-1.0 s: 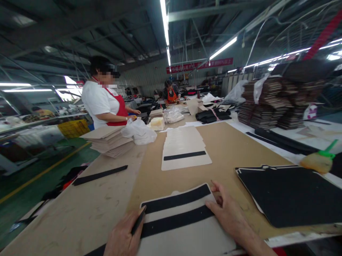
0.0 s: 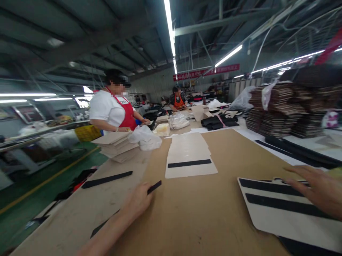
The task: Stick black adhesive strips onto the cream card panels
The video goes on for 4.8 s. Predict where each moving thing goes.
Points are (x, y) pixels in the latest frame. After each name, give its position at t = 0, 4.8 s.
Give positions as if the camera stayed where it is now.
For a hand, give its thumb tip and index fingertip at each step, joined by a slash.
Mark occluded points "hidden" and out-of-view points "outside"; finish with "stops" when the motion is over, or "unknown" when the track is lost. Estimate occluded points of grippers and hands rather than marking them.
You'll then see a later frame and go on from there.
cream card panel with black strips: (289, 210) (258, 199)
cream card panel with black back: (190, 166) (192, 178)
black adhesive strip: (128, 206) (157, 195)
left hand: (150, 192)/(155, 190) (167, 186)/(168, 183)
right hand: (270, 180)/(267, 173) (210, 187)/(211, 181)

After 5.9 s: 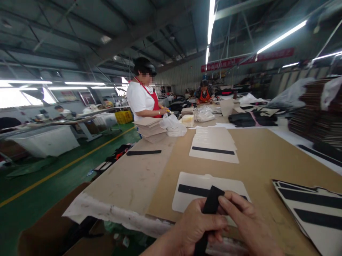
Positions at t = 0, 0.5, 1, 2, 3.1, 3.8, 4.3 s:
cream card panel with black back: (208, 197) (208, 197) (217, 203) (213, 198) stops
black adhesive strip: (206, 220) (215, 208) (219, 177) (208, 179) stops
left hand: (229, 221)/(228, 216) (223, 206)/(230, 218) (186, 186)/(189, 187) (187, 188)/(186, 181) (185, 185)/(187, 179) (187, 185)/(188, 178) (200, 192)/(191, 177)
right hand: (220, 195)/(220, 208) (219, 184)/(219, 190) (203, 170)/(206, 175) (192, 175)/(192, 177) (234, 179)/(238, 181) (236, 179)/(237, 179) (235, 186)/(219, 178)

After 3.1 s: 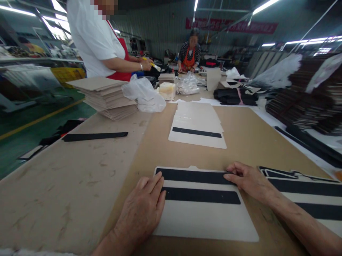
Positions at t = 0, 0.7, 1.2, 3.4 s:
cream card panel with black back: (202, 203) (202, 203) (202, 203) (332, 225)
left hand: (163, 191)/(165, 179) (165, 192)/(166, 179) (184, 199)/(172, 176) unknown
right hand: (226, 175)/(229, 176) (226, 173)/(227, 173) (227, 184)/(206, 172) outside

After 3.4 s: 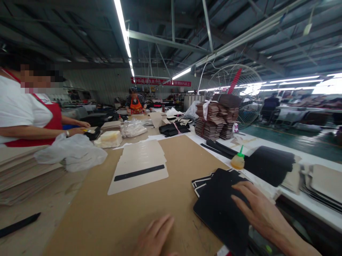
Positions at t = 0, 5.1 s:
right hand: (234, 195)/(231, 189) (160, 183)/(163, 183)

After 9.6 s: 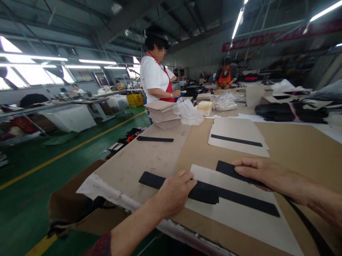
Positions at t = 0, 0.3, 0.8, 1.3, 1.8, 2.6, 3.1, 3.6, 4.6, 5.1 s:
cream card panel with black strips: (235, 208) (235, 208) (235, 208) (235, 208) (235, 208) (235, 208) (235, 208) (235, 208) (237, 196) outside
bunch of black adhesive strips: (179, 188) (181, 183) (181, 184) (181, 184) (177, 181) (175, 180) (176, 179) (178, 174) hidden hidden
black adhesive strip: (270, 186) (240, 181) (228, 178) (228, 177) (229, 176) (226, 176) (225, 176) (225, 175) (234, 176) outside
left hand: (188, 190)/(197, 184) (190, 187)/(198, 178) (190, 188)/(197, 178) (192, 188)/(196, 178) (184, 185)/(196, 177) (182, 186)/(196, 177) (186, 182)/(198, 170) (201, 179)/(204, 170) unknown
right hand: (231, 168)/(231, 173) (207, 165)/(208, 167) (203, 169)/(202, 169) (203, 169)/(203, 169) (262, 183)/(262, 185) (264, 184)/(266, 185) (264, 184)/(263, 184) (262, 193)/(242, 179) (277, 188)/(282, 172) outside

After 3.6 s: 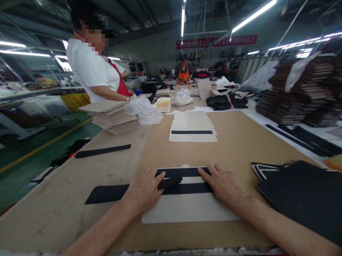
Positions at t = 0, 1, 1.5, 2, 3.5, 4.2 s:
cream card panel with black strips: (188, 193) (194, 192) (316, 205) (298, 203) (316, 197) (320, 193)
bunch of black adhesive strips: (134, 191) hidden hidden (256, 207) (273, 212) (269, 212)
black adhesive strip: (184, 172) (189, 173) (287, 174) (273, 176) (296, 169) (300, 166)
right hand: (214, 179)/(199, 171) (221, 172)/(224, 156) outside/(335, 154) (333, 171)/(331, 171) outside/(338, 157) outside

